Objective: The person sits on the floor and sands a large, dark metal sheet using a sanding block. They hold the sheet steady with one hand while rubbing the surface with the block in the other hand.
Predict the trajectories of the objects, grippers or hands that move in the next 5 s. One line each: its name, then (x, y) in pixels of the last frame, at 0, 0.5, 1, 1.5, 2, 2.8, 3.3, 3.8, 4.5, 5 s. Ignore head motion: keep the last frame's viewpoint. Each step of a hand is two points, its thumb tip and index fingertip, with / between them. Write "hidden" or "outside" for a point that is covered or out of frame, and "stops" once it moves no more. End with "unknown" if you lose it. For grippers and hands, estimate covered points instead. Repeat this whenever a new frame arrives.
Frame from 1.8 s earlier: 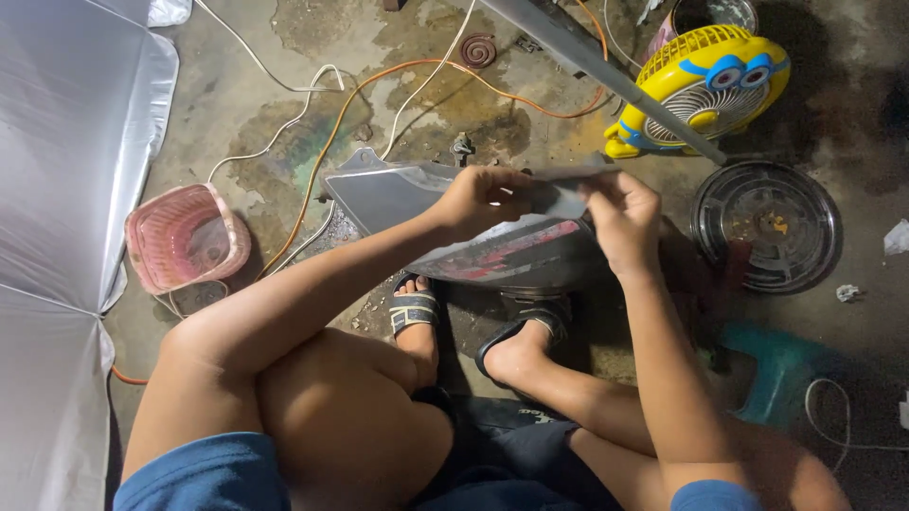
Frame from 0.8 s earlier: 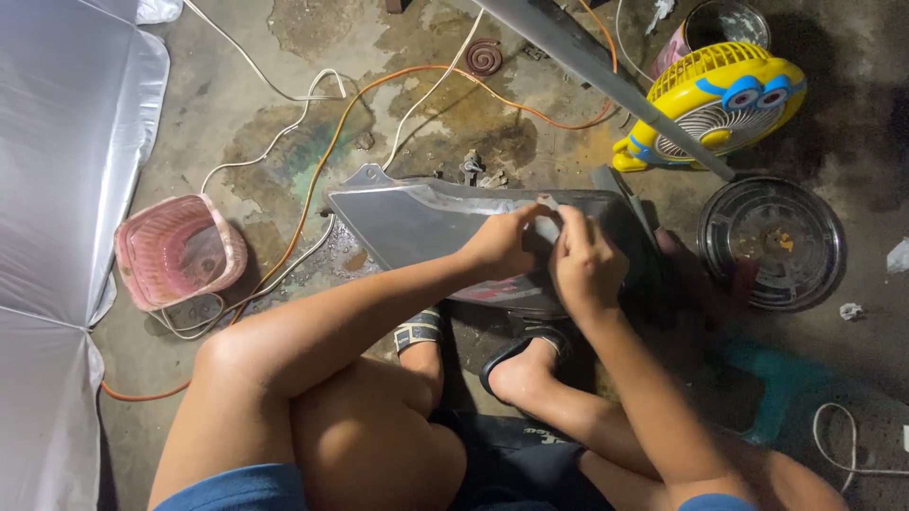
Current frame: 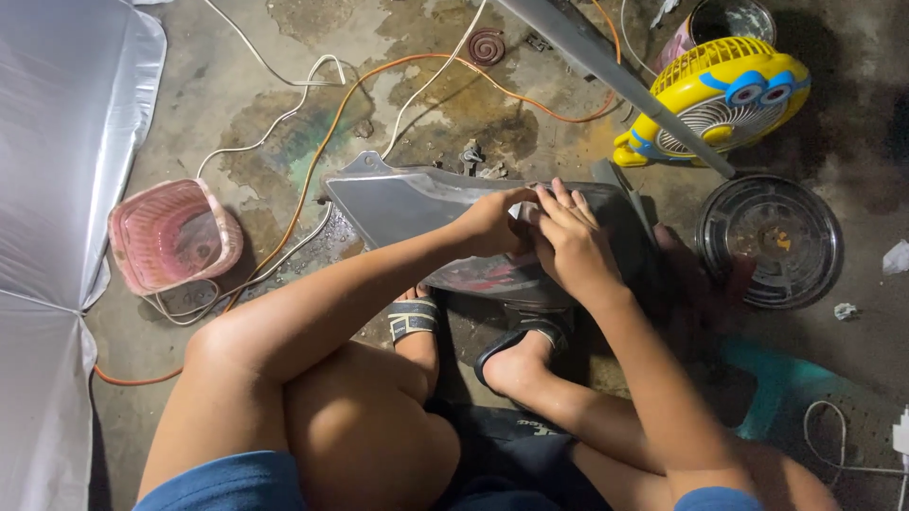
folded sandpaper piece: (531, 216) (526, 228) (491, 232) (518, 224) (518, 235) (480, 241) (466, 240) (457, 236) (453, 235) (489, 235)
left hand: (535, 246)/(545, 204) (451, 203)/(457, 182) (443, 201)/(453, 182) (459, 231)/(467, 213) (411, 230)/(414, 202) (408, 257)/(413, 222) (405, 252)/(413, 208) (404, 242)/(410, 201) (422, 227)/(423, 186) (396, 221)/(396, 184)
right hand: (534, 229)/(530, 214) (503, 244)/(503, 209) (467, 247)/(483, 213) (510, 231)/(515, 211) (499, 256)/(492, 216) (479, 279)/(463, 250) (468, 288)/(456, 248) (458, 286)/(438, 245) (453, 287)/(433, 247) (484, 290)/(463, 245)

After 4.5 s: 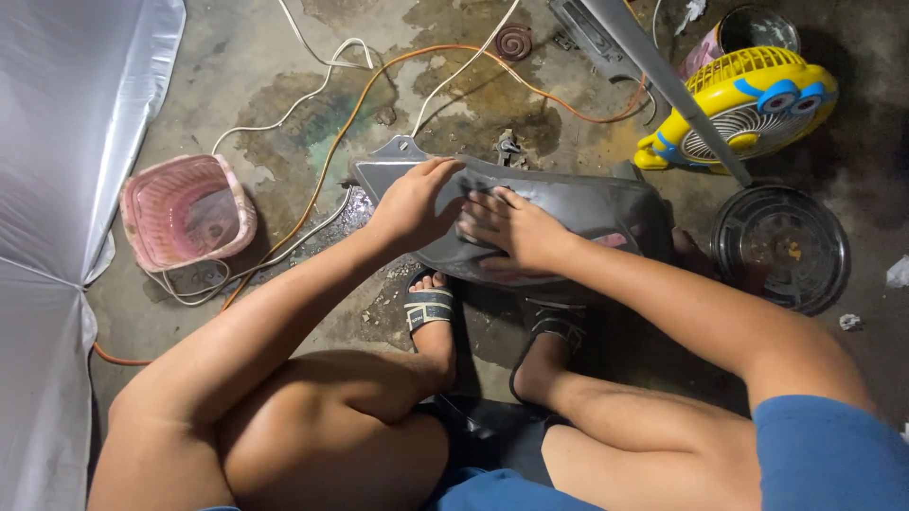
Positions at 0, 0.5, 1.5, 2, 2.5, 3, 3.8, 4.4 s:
folded sandpaper piece: (483, 216) (520, 217) (519, 211) (500, 205) (519, 214) (541, 228) (504, 212) (495, 206)
left hand: (459, 204)/(462, 163) (431, 197)/(433, 161) (437, 226)/(439, 176) (448, 224)/(448, 174) (444, 224)/(442, 174) (440, 223)/(436, 173) (456, 221)/(456, 173) (471, 225)/(474, 174)
right hand: (479, 268)/(462, 227) (512, 271)/(493, 226) (517, 263)/(497, 219) (501, 256)/(482, 213) (517, 262)/(497, 220) (537, 278)/(517, 233) (501, 265)/(485, 220) (495, 262)/(482, 219)

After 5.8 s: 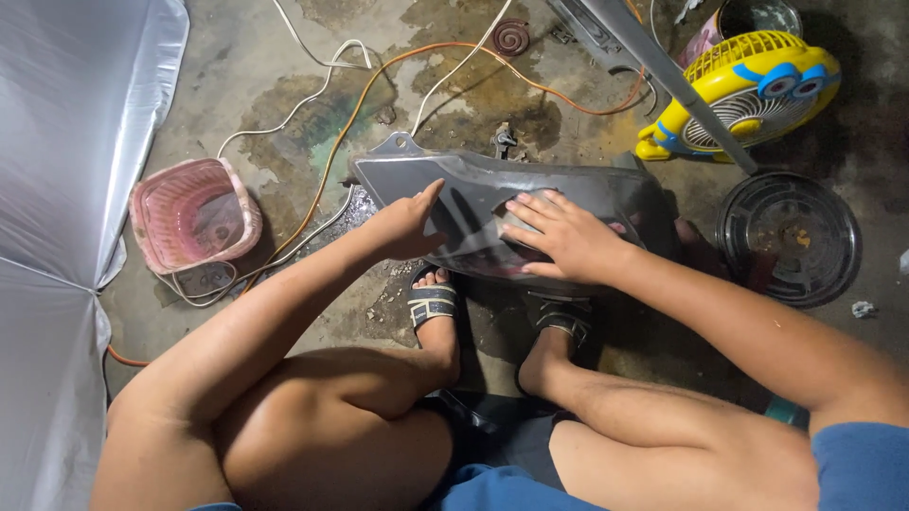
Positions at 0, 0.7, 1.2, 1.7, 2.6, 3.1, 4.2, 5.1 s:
folded sandpaper piece: (525, 219) (502, 207) (506, 210) (502, 209) (510, 208) (504, 207) (518, 215) (509, 212)
left hand: (444, 243)/(437, 181) (442, 244)/(437, 177) (442, 242)/(432, 175) (442, 243)/(436, 177) (445, 239)/(436, 172) (447, 242)/(436, 176) (438, 245)/(446, 187) (423, 242)/(431, 191)
right hand: (527, 271)/(504, 226) (503, 260)/(479, 214) (511, 264)/(483, 219) (508, 265)/(480, 218) (512, 265)/(488, 215) (510, 262)/(482, 215) (522, 271)/(497, 220) (515, 274)/(491, 219)

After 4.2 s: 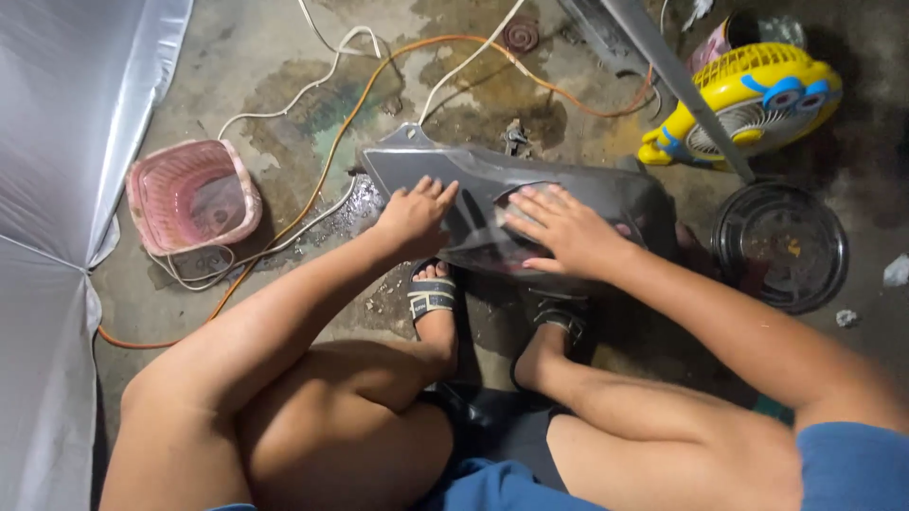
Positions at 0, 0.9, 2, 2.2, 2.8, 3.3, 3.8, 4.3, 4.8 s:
folded sandpaper piece: (525, 212) (517, 208) (514, 220) (500, 213) (526, 220) (532, 224) (532, 224) (522, 213) (521, 207)
left hand: (443, 238)/(454, 180) (428, 234)/(438, 184) (419, 237)/(436, 183) (424, 236)/(437, 176) (422, 232)/(434, 169) (422, 233)/(436, 171) (423, 232)/(437, 169) (429, 232)/(444, 176) (418, 241)/(433, 183)
right hand: (527, 267)/(505, 215) (520, 269)/(499, 214) (516, 278)/(494, 222) (504, 273)/(482, 218) (527, 280)/(504, 224) (531, 282)/(511, 228) (532, 284)/(513, 227) (520, 274)/(504, 216) (516, 268)/(500, 207)

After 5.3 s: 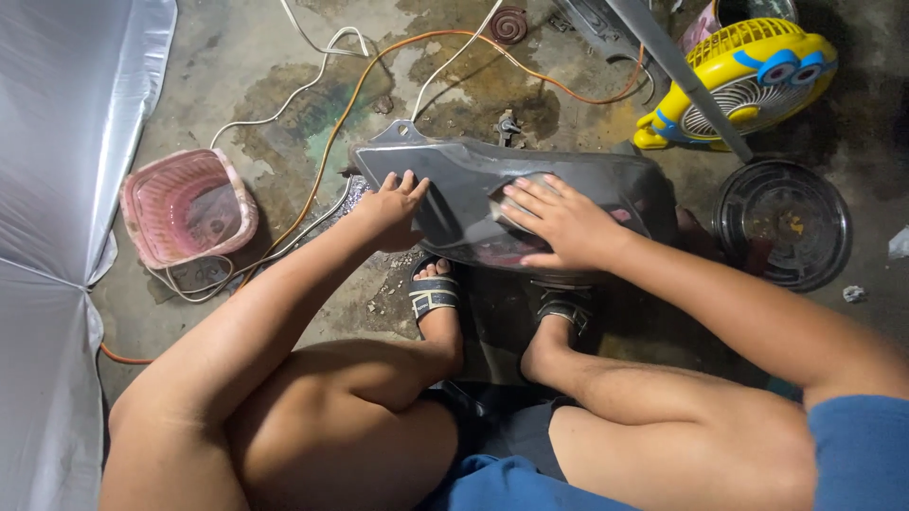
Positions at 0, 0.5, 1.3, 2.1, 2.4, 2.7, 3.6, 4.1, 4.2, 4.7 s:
folded sandpaper piece: (521, 203) (525, 204) (527, 207) (519, 204) (507, 204) (472, 213) (476, 198) (488, 210) stops
left hand: (419, 237)/(424, 180) (421, 234)/(424, 174) (424, 230)/(422, 164) (427, 223)/(457, 175) (487, 139)/(498, 107) (503, 122)/(510, 97) (488, 207)/(488, 199) (519, 210)/(501, 192) (526, 210)/(503, 189) (525, 232)/(500, 195)
right hand: (526, 265)/(503, 207) (533, 266)/(507, 208) (531, 269)/(508, 212) (524, 261)/(504, 209) (522, 261)/(497, 207) (485, 271)/(454, 219) (496, 262)/(472, 209) (496, 280)/(490, 221) (494, 283)/(488, 226) (505, 315)/(502, 270)

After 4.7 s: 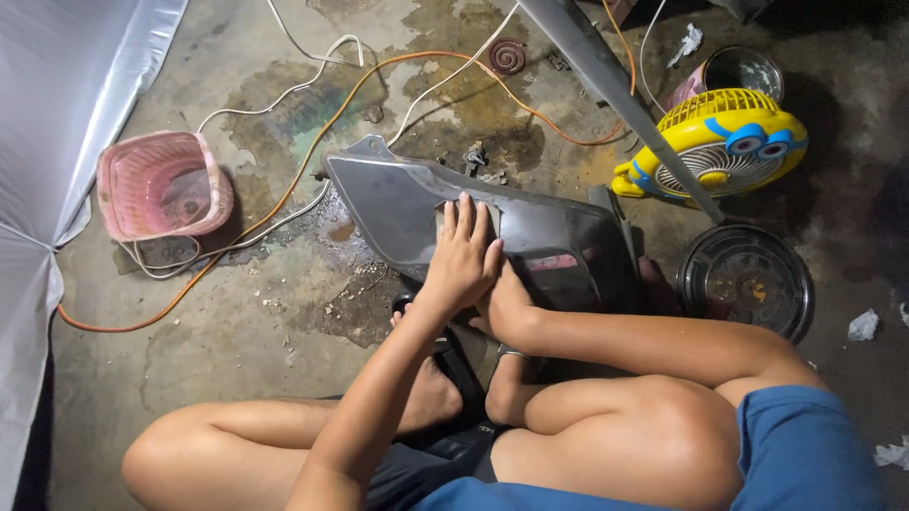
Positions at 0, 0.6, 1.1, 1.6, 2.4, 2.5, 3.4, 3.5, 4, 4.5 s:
folded sandpaper piece: (467, 223) (429, 211) (449, 213) (431, 196) (459, 199) (458, 198) (448, 195) (443, 192) (444, 187) (417, 184)
left hand: (500, 245)/(482, 206) (458, 215)/(433, 181) (476, 229)/(459, 197) (460, 213)/(440, 173) (466, 192)/(458, 185) (467, 199)/(465, 180) (461, 191)/(472, 181) (462, 193)/(474, 192) (464, 197)/(450, 151) (453, 181)/(418, 149)
right hand: (472, 324)/(476, 280) (490, 361)/(495, 314) (522, 218)/(529, 178) (525, 155)/(531, 162) (504, 162)/(522, 177) (504, 162)/(521, 177) (503, 159)/(520, 179) (502, 160)/(519, 180) (504, 155)/(523, 180) (504, 156)/(528, 180)

